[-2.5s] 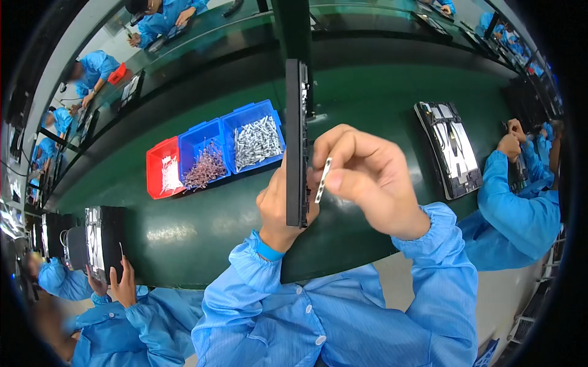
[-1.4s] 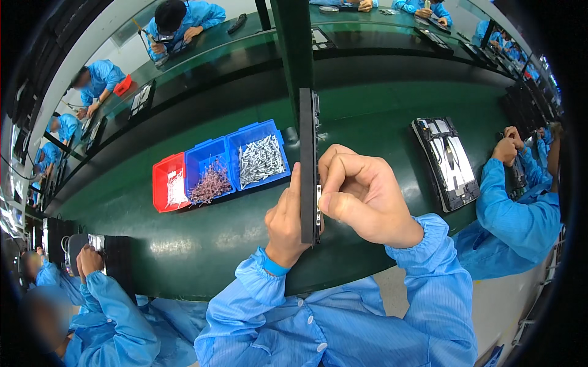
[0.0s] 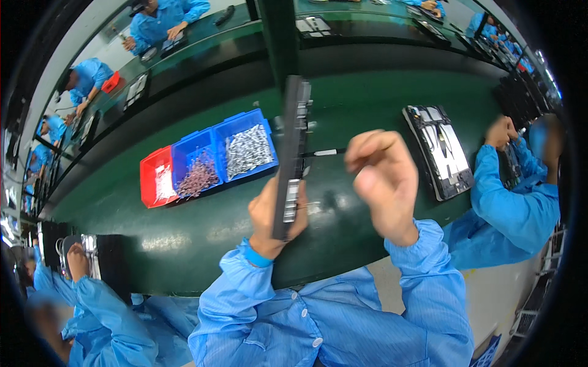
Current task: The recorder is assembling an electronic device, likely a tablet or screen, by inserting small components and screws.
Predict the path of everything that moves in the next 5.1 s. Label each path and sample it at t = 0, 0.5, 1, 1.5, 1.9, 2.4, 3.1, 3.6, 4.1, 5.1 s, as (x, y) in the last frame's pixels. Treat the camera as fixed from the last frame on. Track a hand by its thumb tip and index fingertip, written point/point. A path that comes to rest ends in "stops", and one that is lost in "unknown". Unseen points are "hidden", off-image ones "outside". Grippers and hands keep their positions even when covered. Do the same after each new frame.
black tablet assembly with silver backing: (292, 158) (391, 166) (446, 147) (437, 145) stops
thin pink component: hidden hidden hidden hidden hidden hidden (189, 189) (284, 186) (288, 193) (285, 195)
left hand: (298, 187)/(291, 165) (333, 207)/(325, 195) (302, 209)/(300, 204) (295, 209)/(294, 207) (234, 190)/(229, 185) (208, 193)/(203, 184) (189, 193)/(186, 187) (279, 189)/(281, 181) (282, 199)/(283, 188) (274, 199)/(275, 193)
right hand: (354, 177)/(361, 148) (441, 173)/(434, 172) (479, 161)/(473, 161) (419, 163)/(423, 156) (322, 146)/(328, 153) (318, 141)/(323, 147) (318, 143)/(323, 148) (289, 195)/(288, 185) (292, 197)/(293, 194) (295, 195)/(298, 194)

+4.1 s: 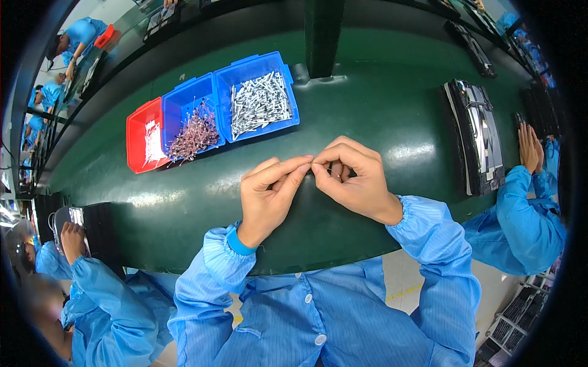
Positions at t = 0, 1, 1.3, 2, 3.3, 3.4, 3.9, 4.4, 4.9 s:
thin pink component: (311, 161) (308, 164) (301, 158) (304, 157) (303, 158) (303, 160) (301, 157) (297, 155) (324, 153)
left hand: (303, 169)/(305, 155) (294, 168)/(295, 160) (286, 163)/(287, 156) (288, 159)/(289, 157) (286, 158)/(287, 156) (286, 159)/(288, 158) (287, 158)/(288, 156) (287, 160)/(288, 157) (306, 151)/(305, 149)
right hand: (317, 169)/(319, 164) (320, 166)/(324, 164) (329, 145)/(332, 149) (337, 128)/(339, 137) (331, 132)/(334, 141) (332, 134)/(335, 142) (330, 138)/(333, 144) (330, 139)/(332, 145) (356, 129)/(359, 138)

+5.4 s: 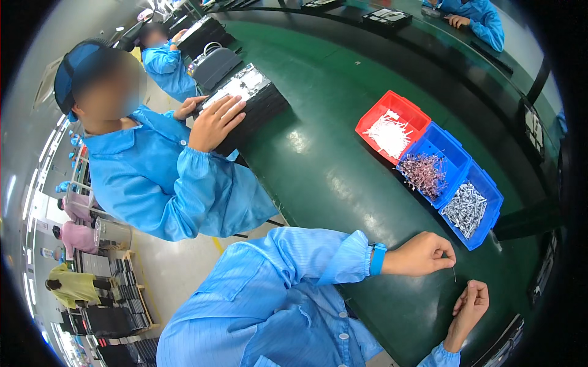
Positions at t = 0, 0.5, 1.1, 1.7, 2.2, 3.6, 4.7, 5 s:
thin pink component: (455, 273) (453, 273) (456, 275) (443, 259) (444, 255) (459, 297) (421, 292) (425, 291)
black tablet assembly with silver backing: (546, 267) (546, 267) (546, 267) (538, 245) (540, 225) (447, 307) (420, 320) (420, 320)
left hand: (449, 265)/(448, 263) (449, 265)/(448, 262) (453, 263)/(451, 262) (439, 251)/(438, 248) (438, 248)/(438, 244) (452, 297)/(456, 291) (415, 287)/(420, 285) (417, 285)/(425, 282)
right hand: (475, 280)/(469, 288) (473, 282)/(467, 289) (473, 283)/(468, 288) (527, 268)/(530, 281) (543, 245)/(537, 248) (494, 302)/(495, 300) (421, 303)/(426, 300) (425, 302)/(431, 298)

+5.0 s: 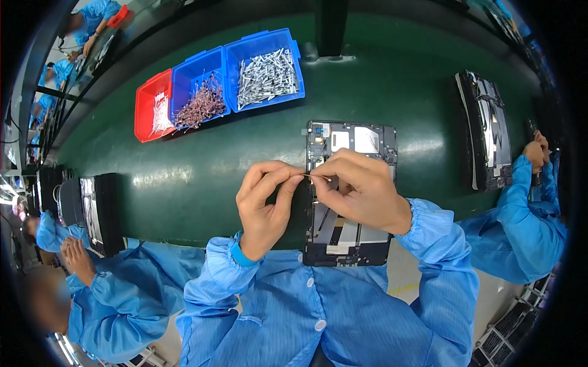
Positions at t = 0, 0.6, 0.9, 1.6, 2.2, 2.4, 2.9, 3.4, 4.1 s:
thin pink component: (307, 174) (310, 162) (311, 162) (309, 163) (308, 162) (309, 163) (314, 162) hidden hidden
left hand: (297, 178)/(298, 169) (300, 167)/(298, 162) (303, 164)/(300, 163) (302, 166)/(297, 166) (301, 164)/(297, 165) (302, 164)/(299, 164) (304, 167)/(299, 163) (316, 166)/(311, 159) (310, 150)/(305, 150)
right hand: (319, 182)/(317, 174) (323, 168)/(324, 164) (325, 169)/(326, 164) (323, 172)/(324, 165) (323, 173)/(325, 167) (325, 172)/(324, 167) (329, 171)/(332, 165) (332, 118)/(337, 116) (284, 74)/(281, 73)

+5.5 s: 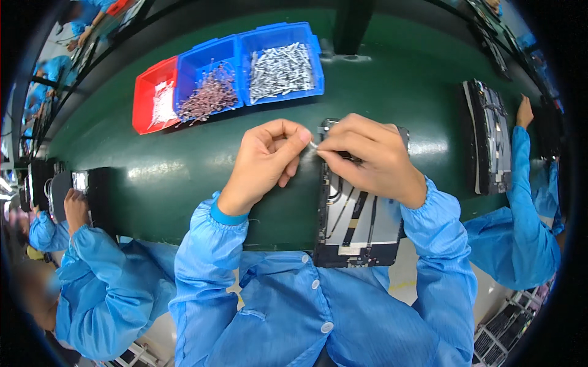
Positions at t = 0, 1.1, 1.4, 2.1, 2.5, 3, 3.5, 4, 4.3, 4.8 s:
black tablet assembly with silver backing: (362, 195) (360, 206) (378, 94) (359, 81) (365, 84) (369, 87) (375, 92) (388, 93) (393, 96) (388, 110)
silver side-button strip: (313, 145) (387, 171) (474, 142) (420, 140) (418, 148) (420, 153) (421, 157) (426, 162) (396, 149) hidden
left hand: (307, 134)/(310, 142) (357, 201)/(353, 192) (381, 137)/(379, 133) (366, 137)/(367, 116) (366, 142)/(364, 116) (364, 144)/(365, 111) (362, 139)/(364, 105) (369, 135)/(365, 89) (373, 142)/(369, 86) (349, 132)/(343, 109)
right hand: (330, 150)/(329, 146) (390, 170)/(392, 170) (484, 141)/(477, 138) (426, 141)/(428, 137) (422, 148)/(427, 146) (427, 152)/(428, 154) (426, 155)/(431, 158) (433, 140)/(438, 131) (414, 186)/(441, 122) (437, 142)/(438, 107)

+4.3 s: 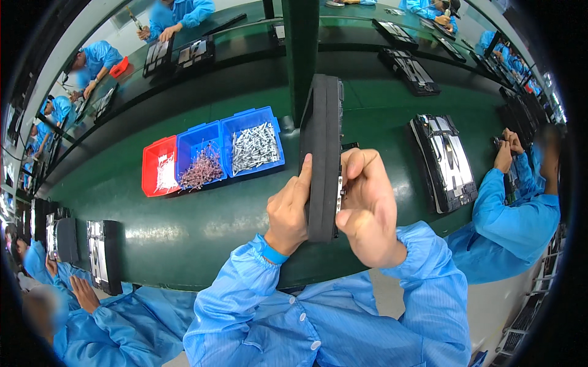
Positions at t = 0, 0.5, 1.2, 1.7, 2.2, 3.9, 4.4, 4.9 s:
black tablet assembly with silver backing: (322, 158) (324, 168) (454, 158) (440, 157) stops
black tablet assembly with silver backing: (409, 71) (409, 71) (409, 71) (409, 71) (376, 68) (346, 196) (330, 218) (323, 234)
thin pink component: hidden hidden hidden hidden hidden hidden (319, 206) (295, 210)
left hand: (324, 193)/(309, 154) (303, 189)/(299, 172) (331, 206)/(325, 195) (327, 210)/(325, 200) (322, 211)/(320, 203) (208, 179)/(206, 175) (315, 213)/(315, 206) (288, 219)/(288, 211)
right hand: (337, 214)/(347, 168) (375, 181)/(377, 152) (484, 167)/(476, 162) (445, 142)/(448, 131) (387, 83)/(383, 83) (389, 152)/(389, 141) (343, 166)/(353, 159) (339, 166)/(348, 161)

